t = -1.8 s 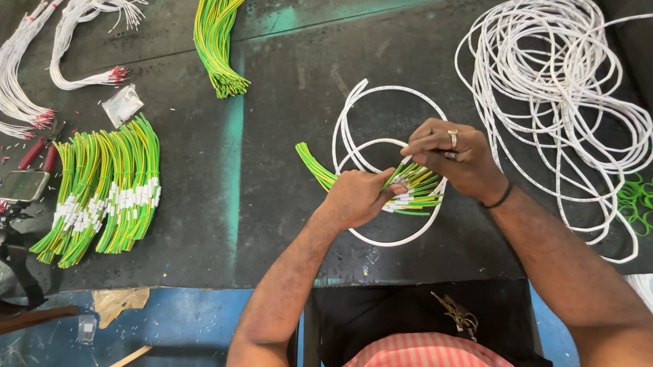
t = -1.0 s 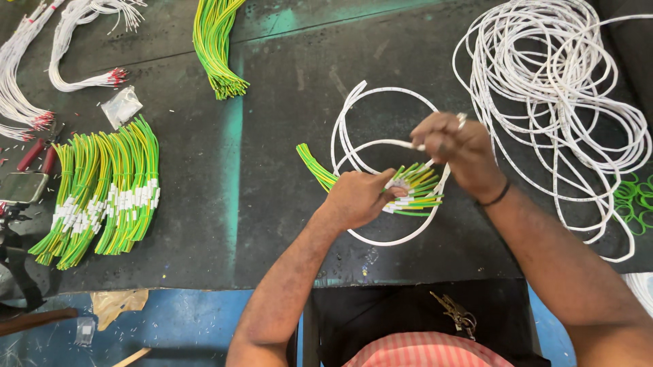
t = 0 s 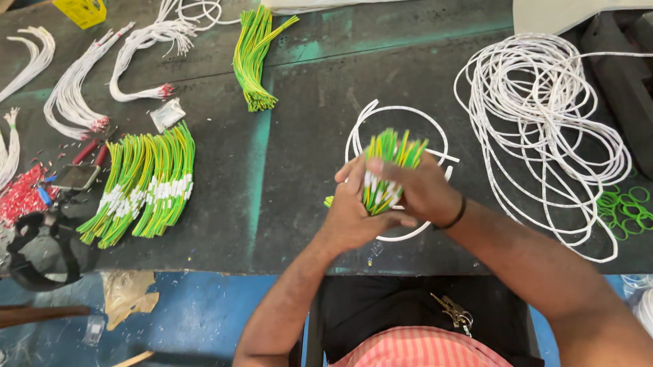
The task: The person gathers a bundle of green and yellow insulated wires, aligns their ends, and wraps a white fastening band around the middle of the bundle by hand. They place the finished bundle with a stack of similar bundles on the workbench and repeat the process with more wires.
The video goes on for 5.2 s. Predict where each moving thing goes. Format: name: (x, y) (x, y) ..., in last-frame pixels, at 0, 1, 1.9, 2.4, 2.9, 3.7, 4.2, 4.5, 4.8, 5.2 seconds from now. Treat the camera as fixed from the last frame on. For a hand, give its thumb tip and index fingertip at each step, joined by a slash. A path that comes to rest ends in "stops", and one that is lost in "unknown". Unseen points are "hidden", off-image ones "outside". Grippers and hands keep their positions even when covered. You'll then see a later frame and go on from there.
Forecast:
green and yellow wire bundle with white sleeves: (381, 181) (361, 178) (344, 172) (329, 161) (349, 171) (363, 158) (345, 167) (343, 167) stops
left hand: (408, 219)/(381, 163) (375, 201)/(375, 178) (363, 190)/(362, 197) (371, 188)/(358, 202) (371, 202)/(371, 183) (367, 210)/(349, 172) (332, 196)/(329, 175) (341, 212)/(335, 199) (330, 186)/(328, 172) (333, 195)/(324, 181)
right hand: (377, 161)/(355, 170) (342, 201)/(329, 194) (343, 193)/(339, 183) (331, 153)/(319, 154) (339, 197)/(331, 183) (350, 169)/(339, 157) (337, 170)/(321, 148) (337, 162)/(318, 152) (331, 171)/(314, 156) (340, 179)/(337, 171)

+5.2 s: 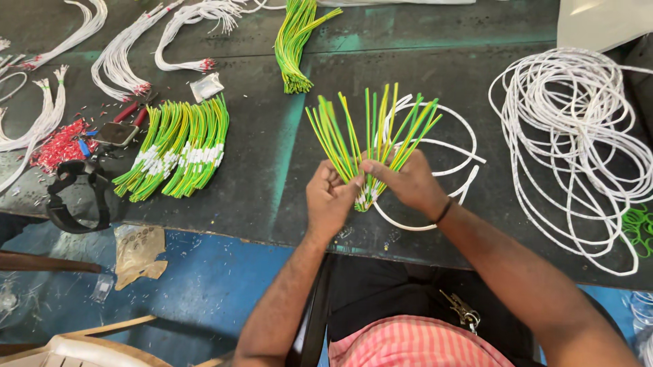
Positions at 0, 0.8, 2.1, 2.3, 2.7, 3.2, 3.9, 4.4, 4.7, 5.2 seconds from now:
green and yellow wire bundle with white sleeves: (367, 155) (361, 160) (362, 162) (364, 163) (367, 155) (378, 189) (346, 154) (357, 162) (357, 162) (366, 162)
short looped white tubing: (425, 163) (425, 163) (425, 163) (425, 163) (425, 163) (425, 163) (420, 167) (427, 183) (429, 185) (433, 188)
left hand: (357, 179)/(351, 165) (341, 177)/(338, 167) (356, 192)/(347, 181) (361, 197)/(352, 182) (388, 195)/(375, 163) (410, 195)/(400, 165) (375, 127)/(362, 124) (394, 139)/(382, 139) (392, 137)/(382, 140) (399, 146)/(391, 143)
right hand: (367, 164)/(364, 157) (366, 181)/(363, 166) (370, 185)/(372, 171) (371, 181)/(369, 175) (382, 159)/(362, 138) (428, 116)/(416, 130) (410, 168)/(395, 168) (404, 193)/(406, 187) (416, 170)/(402, 167) (426, 151)/(429, 143)

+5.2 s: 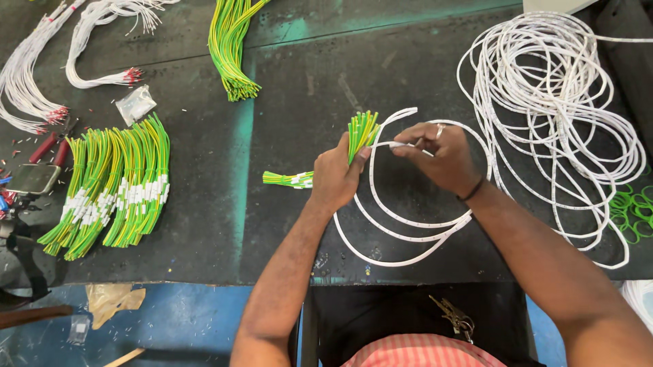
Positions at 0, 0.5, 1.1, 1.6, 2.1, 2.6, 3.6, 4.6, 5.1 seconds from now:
green and yellow wire bundle with white sleeves: (335, 171) (338, 171) (344, 173) stops
left hand: (367, 149)/(359, 146) (376, 157)/(371, 145) (385, 165)/(379, 147) (388, 169)/(384, 151) (383, 166)/(380, 146) (386, 167)/(380, 147) (387, 165)/(383, 153) (386, 173)/(388, 157) (382, 163)/(371, 151)
right hand: (397, 152)/(400, 142) (404, 142)/(405, 132) (412, 151)/(409, 145) (404, 168)/(397, 160) (410, 149)/(401, 145) (407, 149)/(399, 143) (395, 149)/(393, 153) (407, 154)/(406, 158) (392, 171)/(387, 169)

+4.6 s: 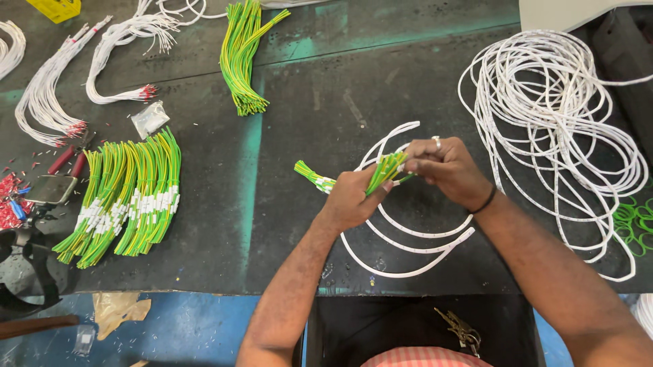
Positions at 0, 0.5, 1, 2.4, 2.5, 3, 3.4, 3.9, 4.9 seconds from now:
left hand: (390, 185)/(392, 169) (386, 175)/(375, 163) (386, 174)/(382, 158) (379, 169)/(377, 158) (378, 169)/(373, 155) (385, 175)/(381, 160) (385, 176)/(382, 157) (392, 183)/(386, 167) (385, 182)/(384, 160)
right hand: (410, 166)/(409, 170) (395, 182)/(391, 181) (398, 174)/(390, 169) (389, 190)/(384, 184) (400, 165)/(394, 160) (412, 157)/(412, 153) (413, 156)/(413, 148) (417, 167)/(414, 160) (414, 152)/(412, 148)

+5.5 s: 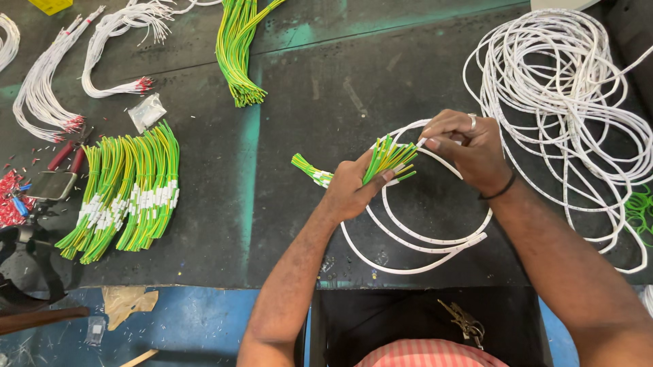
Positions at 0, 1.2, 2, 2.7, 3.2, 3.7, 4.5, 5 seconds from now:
left hand: (391, 173)/(389, 150) (384, 170)/(387, 151) (388, 172)/(387, 155) (395, 175)/(381, 171) (390, 169)/(386, 156) (390, 168)/(390, 155) (389, 169)/(389, 156) (406, 172)/(397, 160)
right hand: (428, 146)/(426, 141) (425, 146)/(413, 137) (419, 145)/(417, 135) (423, 156)/(418, 151) (412, 150)/(409, 147) (429, 134)/(419, 120) (421, 147)/(414, 139) (423, 150)/(429, 146)

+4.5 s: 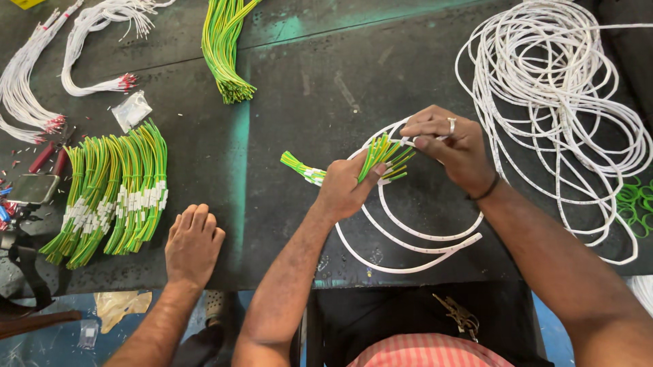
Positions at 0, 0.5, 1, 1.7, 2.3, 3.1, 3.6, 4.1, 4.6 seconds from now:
left hand: (382, 166)/(382, 152) (399, 167)/(391, 156) (393, 165)/(381, 147) (380, 164)/(380, 146) (382, 166)/(379, 152) (386, 167)/(376, 162) (385, 166)/(381, 158) (387, 169)/(381, 162) (391, 174)/(381, 166)
right hand: (414, 143)/(407, 135) (416, 145)/(422, 140) (415, 136)/(411, 150) (411, 142)/(413, 136) (413, 144)/(405, 140) (430, 124)/(409, 134) (415, 136)/(416, 131) (411, 143)/(406, 133) (406, 164)/(396, 166)

